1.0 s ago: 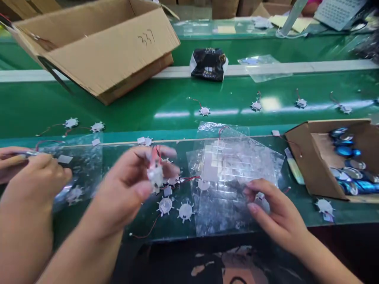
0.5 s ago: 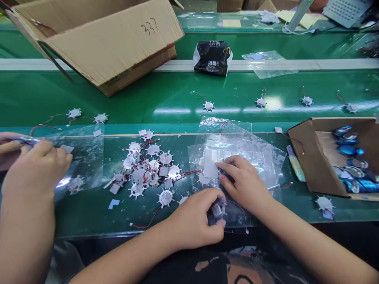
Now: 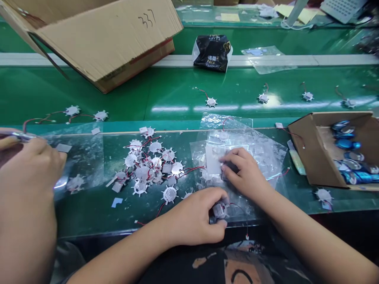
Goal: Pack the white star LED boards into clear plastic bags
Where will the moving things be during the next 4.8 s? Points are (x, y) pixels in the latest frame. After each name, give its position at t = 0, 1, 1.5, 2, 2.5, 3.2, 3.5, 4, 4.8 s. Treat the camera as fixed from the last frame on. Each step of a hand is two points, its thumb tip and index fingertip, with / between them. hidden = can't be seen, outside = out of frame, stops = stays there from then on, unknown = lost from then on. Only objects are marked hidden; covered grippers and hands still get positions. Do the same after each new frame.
white star LED board: (220, 210) (228, 211) (228, 207) (230, 204) (239, 207) (235, 203) (237, 200) (240, 203) (222, 177)
left hand: (221, 225)/(225, 209) (233, 219)/(235, 204) (236, 217)/(236, 202) (235, 212)/(237, 195) (228, 209)/(243, 183) (229, 206)/(245, 182) (228, 205)/(244, 179) (231, 207)/(248, 181) (227, 190)/(231, 157)
right hand: (225, 167)/(218, 160) (225, 167)/(216, 164) (221, 163)/(221, 166) (251, 177)/(250, 179) (256, 211)/(255, 217) (248, 198)/(246, 203) (251, 197)/(249, 203) (252, 200)/(250, 205) (245, 194)/(239, 181)

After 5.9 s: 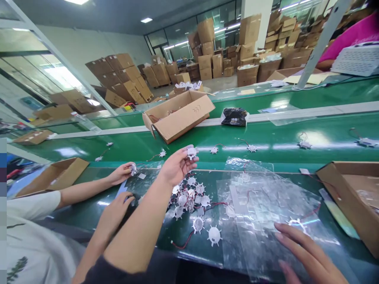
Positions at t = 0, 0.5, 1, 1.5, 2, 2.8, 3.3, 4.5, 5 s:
white star LED board: (191, 152) (247, 234) hidden hidden hidden (247, 217) (248, 222) (212, 151) (209, 153)
white star LED board: (162, 153) (162, 153) (162, 153) (162, 153) (162, 153) (162, 153) (162, 153) (162, 153) (171, 147)
left hand: (187, 152)/(192, 148) (244, 240)/(251, 225) (248, 252)/(261, 242) (249, 254)/(261, 245) (250, 253)/(262, 245) (249, 235)/(249, 205) (250, 240)/(251, 208) (218, 156)/(219, 152) (202, 98)/(202, 95)

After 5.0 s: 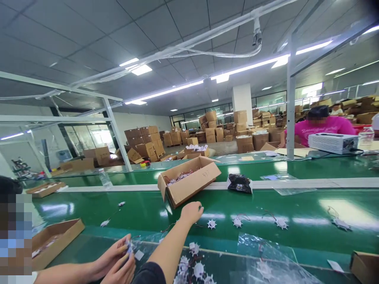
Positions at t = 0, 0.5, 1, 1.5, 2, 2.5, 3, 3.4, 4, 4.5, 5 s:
white star LED board: (186, 215) (192, 207) outside outside outside outside outside outside outside outside outside
left hand: (217, 180)/(216, 175) (204, 203)/(205, 200) outside/(240, 267) outside outside outside outside outside outside outside outside

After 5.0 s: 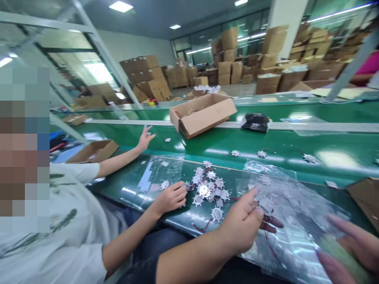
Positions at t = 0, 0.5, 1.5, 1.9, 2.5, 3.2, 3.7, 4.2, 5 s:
white star LED board: (266, 204) (236, 188) (240, 191) (238, 214) hidden hidden hidden hidden hidden
green-handled knife: (309, 249) (303, 254) (362, 221) (372, 230) stops
clear plastic bag: (293, 217) (293, 217) (293, 217) (284, 216) (292, 219) stops
left hand: (265, 208)/(261, 184) (241, 197)/(235, 179) (242, 198)/(238, 180) (243, 222)/(248, 212) (255, 235)/(266, 234) (265, 248)/(269, 249) (268, 256)/(269, 249) unknown

